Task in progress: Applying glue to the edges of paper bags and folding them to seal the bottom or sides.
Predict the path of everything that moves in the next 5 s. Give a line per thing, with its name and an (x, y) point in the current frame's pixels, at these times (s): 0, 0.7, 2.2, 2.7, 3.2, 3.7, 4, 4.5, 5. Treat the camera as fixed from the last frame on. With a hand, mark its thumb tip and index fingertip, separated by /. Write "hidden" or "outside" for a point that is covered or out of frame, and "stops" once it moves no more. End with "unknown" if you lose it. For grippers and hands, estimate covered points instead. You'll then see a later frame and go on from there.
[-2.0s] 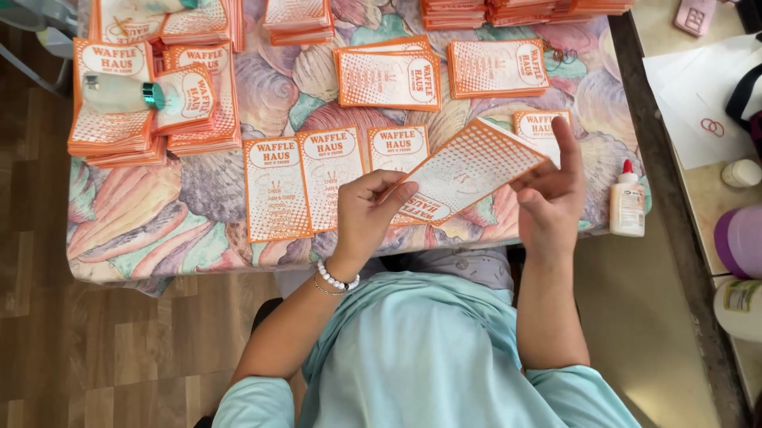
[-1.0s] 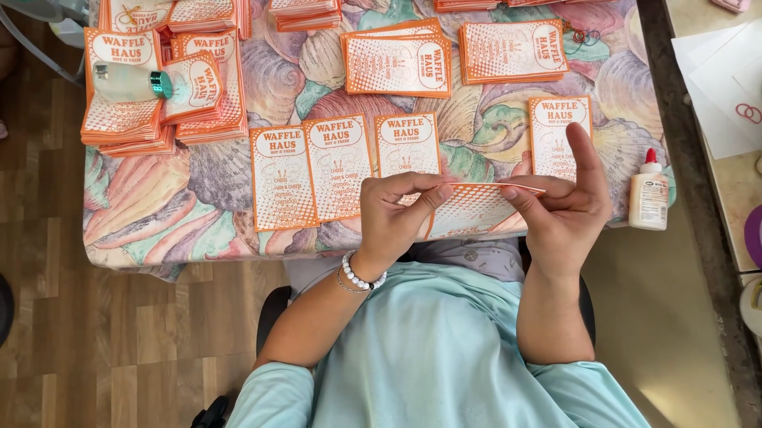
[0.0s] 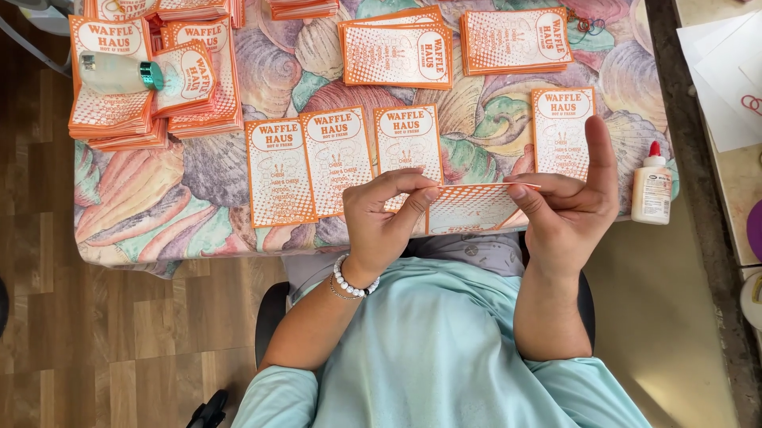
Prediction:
orange and white Waffle Haus paper bag: (474, 207) (451, 217) (498, 202) (500, 201) (496, 205) (488, 197) (457, 203) (460, 185) (466, 177)
left hand: (435, 185)/(431, 185) (435, 210)/(443, 210) (428, 169)/(428, 170) (422, 177)/(424, 172) (418, 177)/(418, 174) (432, 183)/(437, 180) (444, 188)/(450, 188) (369, 158)/(376, 161) (380, 154)/(389, 158)
right hand: (510, 183)/(603, 119) (456, 204)/(460, 206) (570, 179)/(624, 150) (581, 181)/(646, 150) (579, 184)/(647, 147) (550, 186)/(590, 151) (466, 180)/(468, 186) (573, 191)/(599, 122) (507, 167)/(562, 110)

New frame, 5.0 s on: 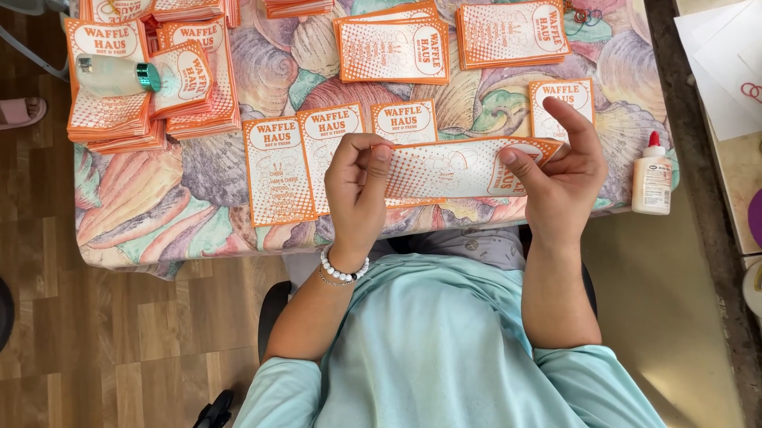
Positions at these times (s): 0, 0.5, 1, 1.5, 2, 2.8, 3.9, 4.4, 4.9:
orange and white Waffle Haus paper bag: (464, 169) (475, 175) (478, 175) (444, 191) (408, 175) (375, 165) (412, 172) (412, 175) (416, 166)
left hand: (377, 147)/(387, 151) (422, 161)/(419, 161) (422, 155)/(426, 156) (433, 171)/(441, 175) (352, 158)/(354, 158) (302, 151)/(307, 159) (330, 165)/(336, 166) (328, 164)/(332, 168) (331, 160)/(338, 161)
right hand: (505, 158)/(560, 99) (542, 142)/(580, 105) (555, 139)/(585, 102) (445, 167)/(452, 175) (632, 124)/(631, 136) (573, 100)/(566, 112) (493, 131)/(518, 99) (491, 127)/(526, 82) (492, 126)/(522, 82)

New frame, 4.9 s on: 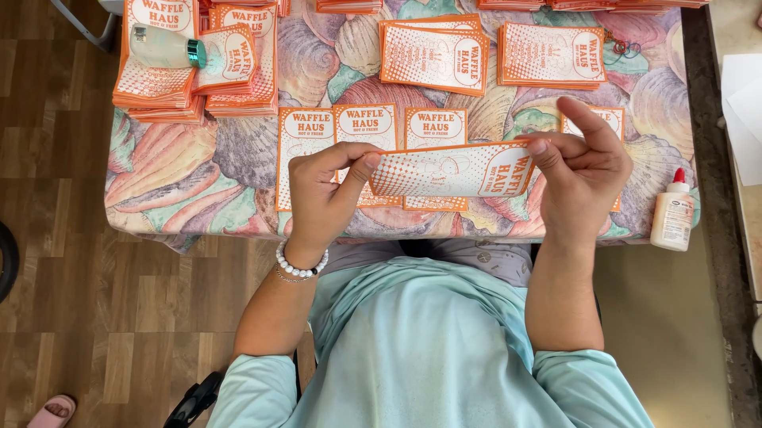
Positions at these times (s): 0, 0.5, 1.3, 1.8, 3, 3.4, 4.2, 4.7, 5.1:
orange and white Waffle Haus paper bag: (452, 170) (479, 182) (488, 220) (592, 200) (593, 148) stops
orange and white Waffle Haus paper bag: (436, 133) (436, 133) (436, 133) (436, 133) (497, 145) (479, 148) (488, 139) (483, 144) (483, 144)
white glue bottle with red cap: (673, 216) (673, 216) (673, 216) (673, 216) (673, 216) (673, 216) (673, 216) (673, 206) (699, 202)
left hand: (374, 153)/(379, 156) (398, 159)/(406, 156) (424, 170)/(429, 163) (509, 216)/(511, 187) (500, 188)/(504, 184) (436, 183)/(428, 186) (435, 223)/(432, 191) (433, 233)/(437, 201) (430, 231)/(429, 198)
right hand: (532, 140)/(566, 102) (538, 188)/(595, 141) (629, 174)/(625, 139) (590, 204)/(604, 181) (523, 185)/(532, 164) (494, 195)/(495, 186) (530, 183)/(536, 165) (628, 207)/(685, 193) (686, 219)/(710, 191)

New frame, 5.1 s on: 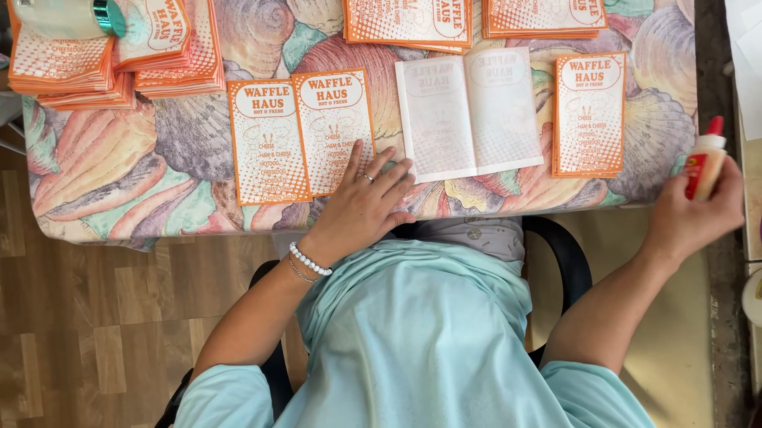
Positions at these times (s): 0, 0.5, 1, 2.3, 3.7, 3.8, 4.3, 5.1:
white glue bottle with red cap: (702, 166) (516, 171) (463, 158) (453, 162) (537, 151) (548, 150) (592, 148) (473, 158)
right hand: (686, 184)/(716, 154) (505, 179)/(540, 151) (463, 164)/(487, 137) (452, 172)/(475, 146) (538, 151)/(571, 135) (552, 151)/(593, 138) (599, 146)/(641, 138) (480, 160)/(501, 145)

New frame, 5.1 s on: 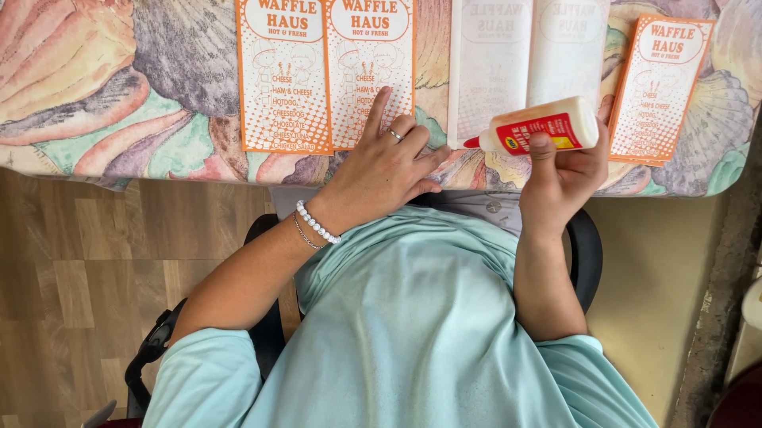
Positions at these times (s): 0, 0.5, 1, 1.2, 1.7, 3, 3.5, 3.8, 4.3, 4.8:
orange and white Waffle Haus paper bag: (529, 69) (529, 69) (529, 69) (529, 69) (529, 69) (529, 69) (529, 69) (535, 80) (507, 96) (528, 134)
white glue bottle with red cap: (538, 130) (535, 129) (522, 120) (516, 111) (516, 71) outside outside outside (735, 167) (730, 160)
left hand: (437, 191)/(446, 150) (435, 192)/(446, 148) (437, 192)/(445, 149) (436, 189)/(446, 148) (437, 189)/(444, 148) (437, 188)/(442, 147) (490, 100)/(500, 60) (531, 74)/outside (502, 55)/outside (522, 70)/(537, 76)
right hand: (542, 132)/(567, 116) (538, 131)/(567, 117) (520, 122)/(544, 109) (516, 111)/(541, 98) (519, 72)/(557, 50) outside outside outside (731, 169)/(742, 187) (738, 168)/(741, 180)

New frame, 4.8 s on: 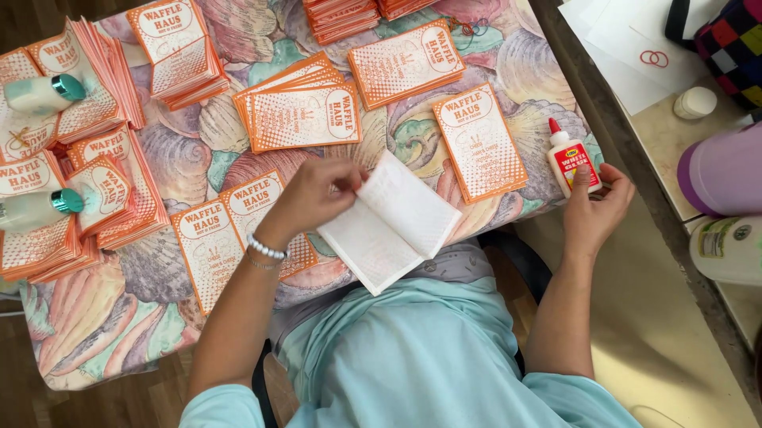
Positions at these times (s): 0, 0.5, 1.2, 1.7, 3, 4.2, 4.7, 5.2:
orange and white Waffle Haus paper bag: (387, 224) (392, 276) (359, 275) (365, 229) (345, 252) (343, 272) (356, 264) (352, 256)
left hand: (349, 193)/(355, 194) (329, 257)/(333, 268) (332, 282)/(334, 278) (327, 267)/(319, 252) (300, 267)/(302, 259) (299, 287)/(293, 286) (308, 272)/(307, 273) (308, 261)/(308, 252)
right hand: (584, 165)/(599, 171) (386, 259)/(371, 235) (346, 274)/(344, 265) (386, 224)/(409, 156) (361, 229)/(386, 171) (366, 253)/(393, 173) (389, 227)/(413, 151) (412, 247)/(423, 165)

